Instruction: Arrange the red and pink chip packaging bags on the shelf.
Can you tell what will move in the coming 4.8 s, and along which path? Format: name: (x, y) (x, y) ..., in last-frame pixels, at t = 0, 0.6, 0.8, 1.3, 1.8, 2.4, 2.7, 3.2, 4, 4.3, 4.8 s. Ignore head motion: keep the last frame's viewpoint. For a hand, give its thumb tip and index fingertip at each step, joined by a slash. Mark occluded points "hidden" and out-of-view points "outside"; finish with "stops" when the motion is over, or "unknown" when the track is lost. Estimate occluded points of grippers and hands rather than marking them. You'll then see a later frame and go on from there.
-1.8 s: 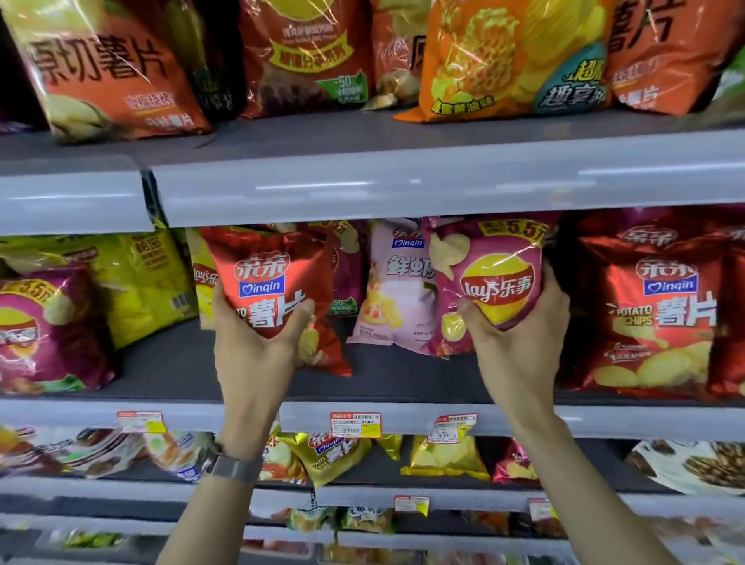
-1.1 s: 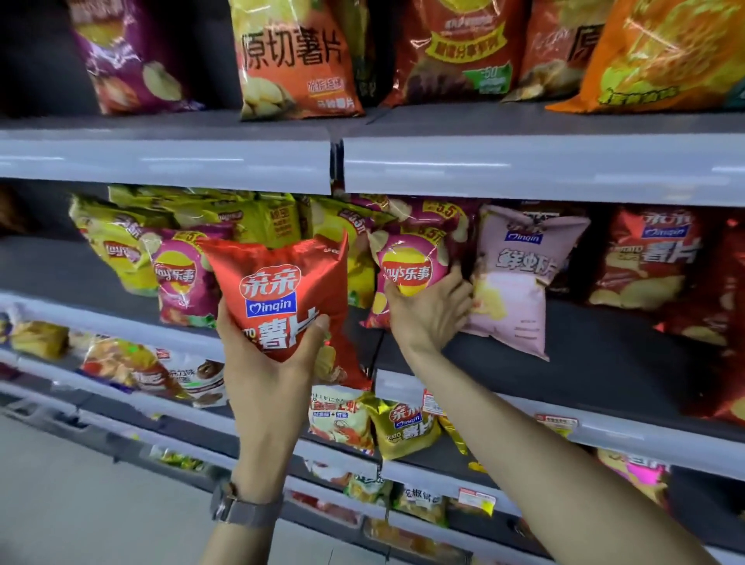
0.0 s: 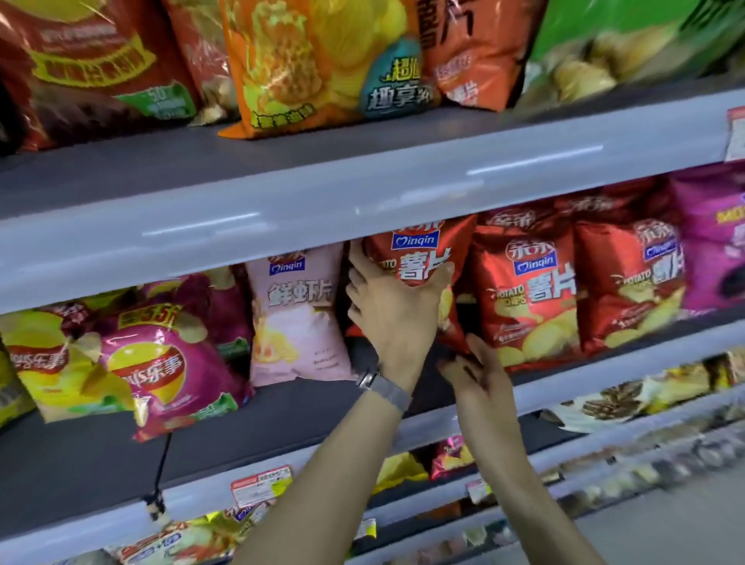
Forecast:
yellow Lay's chip bag: (58, 361) (58, 361) (58, 361) (58, 361) (58, 361) (58, 361) (45, 359) (57, 353) outside outside outside
left hand: (455, 263)/(359, 244) (411, 256)/(368, 247) (410, 286)/(380, 268) (268, 460)/(260, 423) outside outside outside outside outside outside outside
right hand: (443, 361)/(463, 329) (419, 340)/(431, 302) (416, 344)/(429, 308) (277, 446)/(284, 418) (33, 555)/(42, 504) (2, 493)/(48, 380) (8, 447)/(85, 355) outside/(73, 345) outside outside outside

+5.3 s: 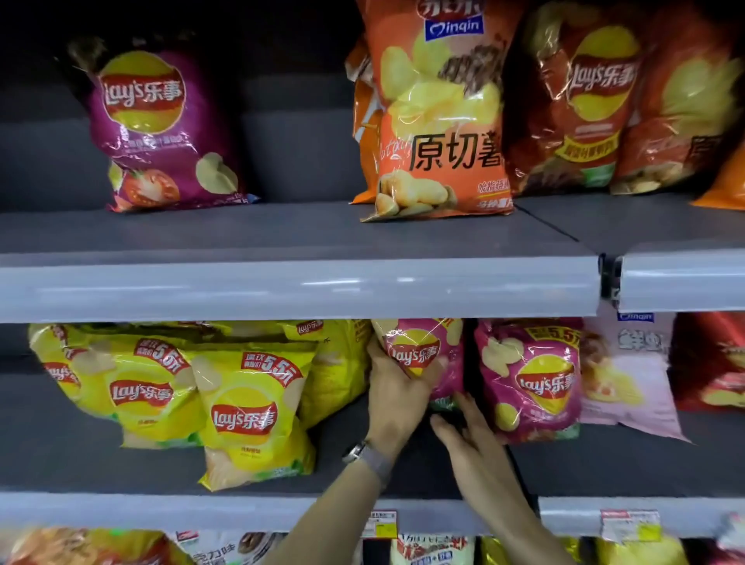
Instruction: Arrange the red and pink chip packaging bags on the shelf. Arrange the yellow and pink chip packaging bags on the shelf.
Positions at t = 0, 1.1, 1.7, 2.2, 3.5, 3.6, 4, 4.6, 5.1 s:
pink Lay's chip bag: (419, 355) (435, 356) stops
orange Qinqin potato chip bag: (442, 107) (442, 107) (442, 107) (442, 107) (437, 114) (430, 109) (437, 104) (513, 101) (507, 93)
orange and white Orion chip bag: (726, 181) (726, 181) (726, 181) (726, 181) (726, 181) (726, 181) (726, 181) (726, 181) outside
left hand: (448, 359)/(392, 334) (412, 415)/(407, 389) (452, 454)/(411, 467) (660, 159)/(570, 81) (490, 92)/(391, 107) (479, 95)/(382, 100) (482, 100)/(384, 97) (568, 102)/(472, 96) (565, 91)/(466, 83)
right hand: (432, 411)/(451, 378) (435, 425)/(433, 396) (481, 455)/(465, 423) (742, 197)/(675, 190) (589, 120)/(608, 100) (587, 106)/(608, 95) (641, 115)/(649, 82) outside outside

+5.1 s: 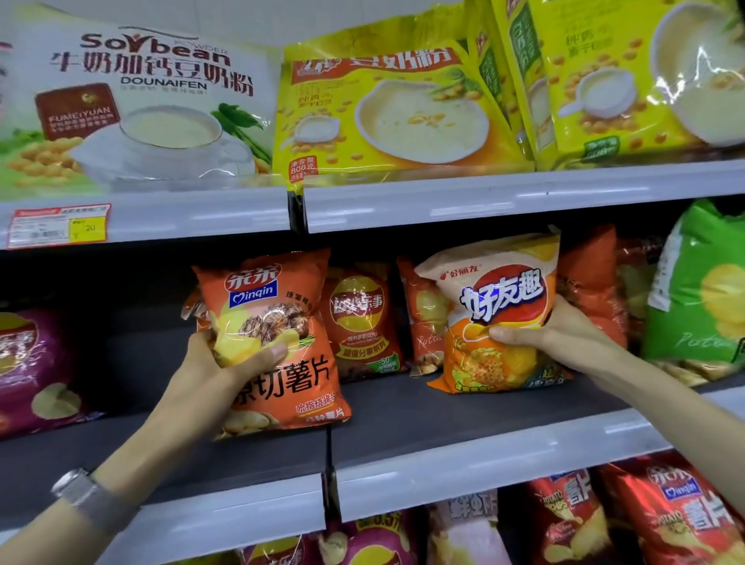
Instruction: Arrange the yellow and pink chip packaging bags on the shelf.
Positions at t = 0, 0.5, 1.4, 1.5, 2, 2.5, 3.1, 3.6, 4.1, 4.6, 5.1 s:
orange Qinqin potato chip bag: (270, 341) (175, 353) (136, 364) (184, 362) (398, 328) (506, 310) (525, 305) stops
orange and white Orion chip bag: (498, 312) (382, 332) (286, 340) (307, 342) (237, 346) stops
green Qinqin cucumber chip bag: (702, 291) (702, 291) (702, 291) (702, 291) (702, 291) (702, 291) (702, 291) (702, 291) outside outside outside
left hand: (285, 352)/(247, 333) (189, 361)/(145, 343) (117, 375)/(102, 347) (165, 367)/(148, 342) (414, 329)/(356, 314) (550, 307)/(468, 304) (528, 356)/(489, 352) (636, 369)/(592, 334) outside/(669, 274) outside/(693, 275) outside/(670, 287)
right hand: (487, 340)/(498, 302) (373, 333)/(392, 319) (231, 347)/(254, 339) (260, 331)/(285, 331) (438, 351)/(441, 325) (567, 367)/(552, 330) (584, 366)/(564, 323) (724, 371)/(703, 374) outside outside outside

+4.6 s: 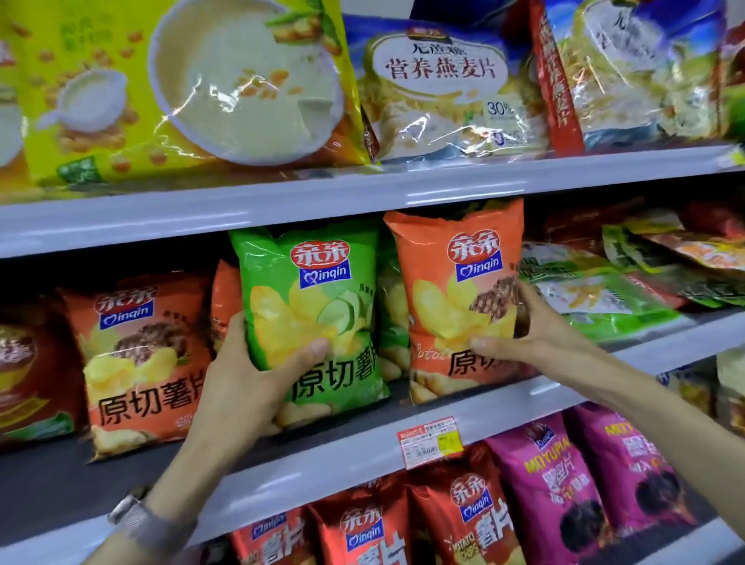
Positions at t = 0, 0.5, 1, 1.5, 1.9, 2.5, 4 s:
green Qinqin cucumber chip bag: (312, 320) (219, 354) (105, 395) (224, 375) (340, 347) (461, 320) (455, 294)
orange Qinqin potato chip bag: (462, 301) (401, 306) (309, 332) (340, 321) (327, 326) (310, 333) (310, 333)
left hand: (331, 350)/(290, 313) (235, 361)/(207, 340) (84, 407)/(83, 370) (151, 402)/(192, 349) (314, 352)/(314, 316) (372, 312)/(342, 291) (382, 403)/(374, 372)
right hand: (472, 349)/(483, 280) (400, 337)/(424, 283) (297, 353)/(336, 308) (303, 364)/(345, 300) (412, 332)/(407, 287) (513, 345)/(489, 292) (509, 348)/(496, 324)

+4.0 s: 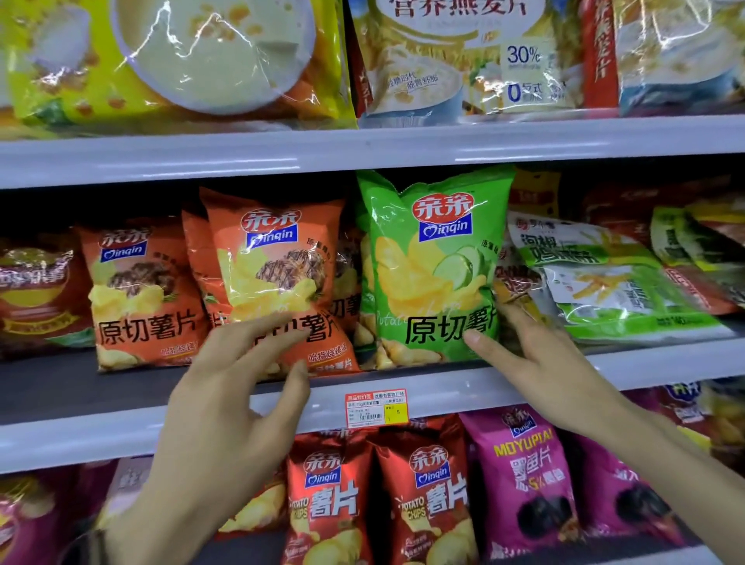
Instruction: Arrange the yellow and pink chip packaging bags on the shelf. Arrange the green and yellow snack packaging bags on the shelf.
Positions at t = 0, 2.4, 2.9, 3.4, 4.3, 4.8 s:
green Qinqin cucumber chip bag: (434, 268) (398, 261) (398, 261) (398, 261) hidden hidden
green and white chicken feet snack pack: (605, 283) hidden hidden outside outside outside
yellow chicken feet snack pack: hidden (682, 259) (578, 264) (563, 270) (516, 284) (516, 284)
right hand: (469, 332)/(474, 305) outside (655, 241)/(698, 261) (663, 275)/(660, 289) outside outside

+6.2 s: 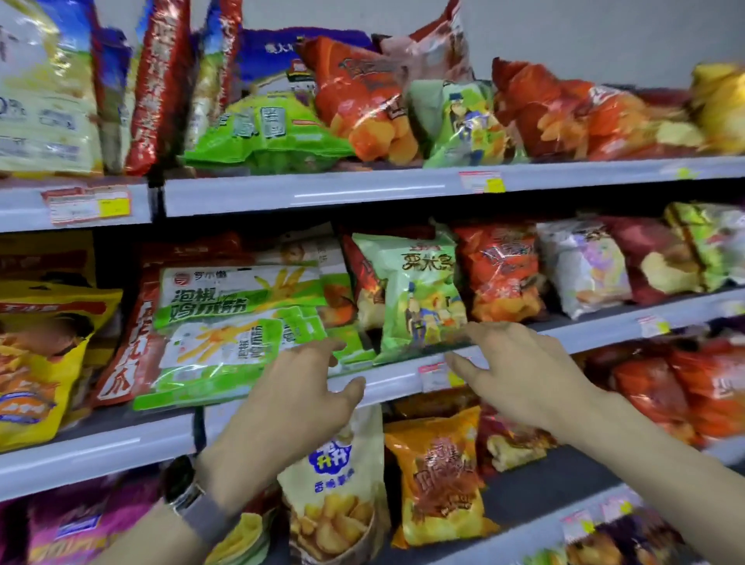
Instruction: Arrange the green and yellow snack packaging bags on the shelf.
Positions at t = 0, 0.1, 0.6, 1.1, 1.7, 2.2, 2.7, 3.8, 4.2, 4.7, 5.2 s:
light green corn stick bag: (413, 291) (413, 291) (422, 288) (397, 282) (359, 286) (471, 282) (530, 255) (506, 272) stops
red-orange tomato chip bag: (503, 271) (503, 271) (503, 271) (501, 273) (423, 284) (407, 292) stops
left hand: (364, 369)/(346, 328) (410, 356)/(386, 324) (451, 295)/(399, 294) (404, 282)/(388, 285) (361, 293)/(345, 288) (473, 280)/(440, 274) (534, 257)/(501, 251) (552, 313)/(517, 292) (601, 346)/(562, 334) (625, 308)/(590, 304) (630, 247)/(547, 233)
right hand: (447, 352)/(454, 330) (493, 346)/(496, 328) (527, 289)/(544, 263) (510, 299)/(525, 275) (425, 304)/(448, 276) (522, 259)/(505, 274) (583, 263)/(574, 243) (573, 313)/(559, 296) (627, 340)/(614, 330) (695, 304)/(684, 298) (681, 263)/(683, 230)

